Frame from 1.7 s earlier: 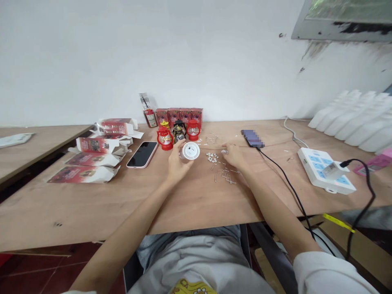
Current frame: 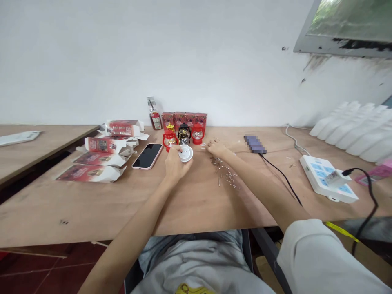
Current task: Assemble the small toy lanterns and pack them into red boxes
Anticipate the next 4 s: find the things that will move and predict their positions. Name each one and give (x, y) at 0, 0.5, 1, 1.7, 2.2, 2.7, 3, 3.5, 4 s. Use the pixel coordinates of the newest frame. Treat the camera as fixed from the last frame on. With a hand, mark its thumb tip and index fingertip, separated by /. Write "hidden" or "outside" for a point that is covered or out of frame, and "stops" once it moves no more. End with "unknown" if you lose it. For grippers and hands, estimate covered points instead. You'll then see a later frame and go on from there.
white toy lantern: (185, 153) (186, 154) (182, 153) (183, 155) (191, 159) (194, 161) stops
small white battery cover: hidden (204, 146) (204, 151) (205, 152) (201, 156) (199, 159) stops
left hand: (189, 158)/(182, 151) (189, 159)/(183, 152) (179, 149)/(174, 148) (183, 151)/(175, 148) (193, 163)/(191, 158) (194, 163)/(193, 159) stops
right hand: (212, 150)/(209, 150) (208, 150)/(205, 151) (205, 152)/(206, 153) (206, 152)/(210, 154) (201, 157)/(205, 159) (199, 159)/(203, 163) (199, 160)/(202, 165) (199, 161)/(201, 163) (198, 159)/(204, 161)

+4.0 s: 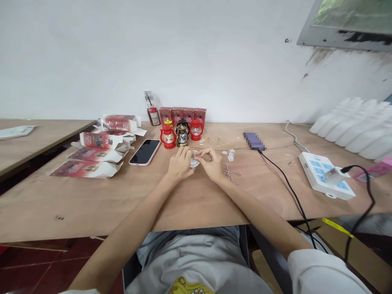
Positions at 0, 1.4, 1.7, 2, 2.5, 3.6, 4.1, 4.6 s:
white toy lantern: (193, 159) (181, 149) (184, 150) (185, 151) (186, 150) (186, 154) stops
thin wire lantern handle: hidden (216, 141) (207, 140) (202, 150) (201, 150) (202, 154) stops
left hand: (194, 162)/(193, 157) (176, 144)/(175, 145) (178, 145)/(176, 146) (179, 144)/(177, 146) (179, 145)/(177, 147) stops
right hand: (196, 155)/(202, 157) (215, 145)/(222, 135) (206, 145)/(214, 133) (199, 159)/(207, 140) (197, 160)/(205, 141) (198, 163)/(201, 142) (198, 164)/(199, 144) (200, 164)/(197, 152)

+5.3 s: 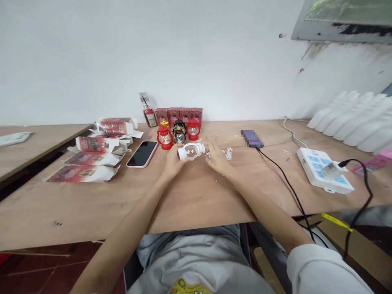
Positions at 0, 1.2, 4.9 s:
left hand: (193, 158)/(184, 147) (186, 168)/(184, 156) unknown
right hand: (210, 156)/(204, 146) (190, 171)/(181, 164) unknown

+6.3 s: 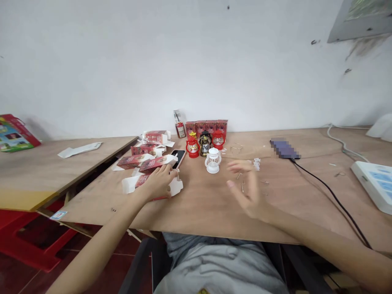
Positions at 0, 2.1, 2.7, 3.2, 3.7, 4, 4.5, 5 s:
red cardboard lantern box: (153, 185) (193, 175) (190, 177) (190, 178) (196, 182) (196, 174) stops
left hand: (167, 190)/(178, 178) (198, 260)/(207, 246) (188, 259)/(183, 256) unknown
right hand: (228, 184)/(226, 170) (217, 184)/(212, 170) (217, 182)/(215, 173) (217, 178)/(216, 172) (218, 172)/(218, 170) (222, 179)/(220, 166) (217, 178)/(219, 164) (220, 169)/(218, 168)

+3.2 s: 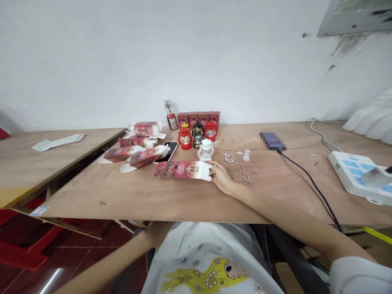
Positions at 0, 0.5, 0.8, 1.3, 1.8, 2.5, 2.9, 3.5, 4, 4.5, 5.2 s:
red cardboard lantern box: (183, 170) (189, 173) (188, 165) (189, 165) (188, 166) (189, 164) (189, 164) (196, 167) (201, 146) (207, 161) (209, 162)
right hand: (209, 168)/(208, 163) (210, 161)/(210, 160) (214, 169)/(212, 156) (209, 168)/(211, 155) (212, 158)/(210, 158) (206, 166)/(210, 161) (205, 167)/(209, 161) (204, 175)/(204, 158) (209, 167)/(205, 165) (208, 173)/(205, 158) (206, 170)/(201, 159)

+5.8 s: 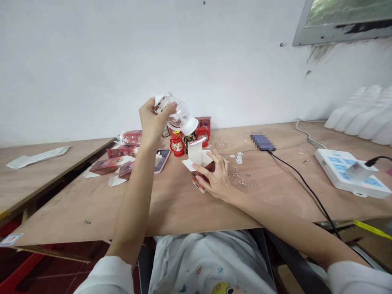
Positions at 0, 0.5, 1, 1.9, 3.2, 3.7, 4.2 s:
white toy lantern: (176, 114) (208, 139) (202, 143) (204, 153) hidden hidden hidden
red cardboard lantern box: (127, 169) (127, 169) (127, 169) (127, 169) (127, 169) (133, 167) (136, 166)
left hand: (177, 104)/(170, 106) (217, 134)/(210, 129) (212, 144)/(205, 133) (209, 161)/(203, 148) (203, 159)/(205, 152) unknown
right hand: (198, 175)/(193, 166) (199, 175)/(192, 165) (200, 175)/(194, 165) (200, 173)/(195, 164) (200, 175)/(198, 164) (201, 174)/(200, 164) (203, 171)/(206, 163)

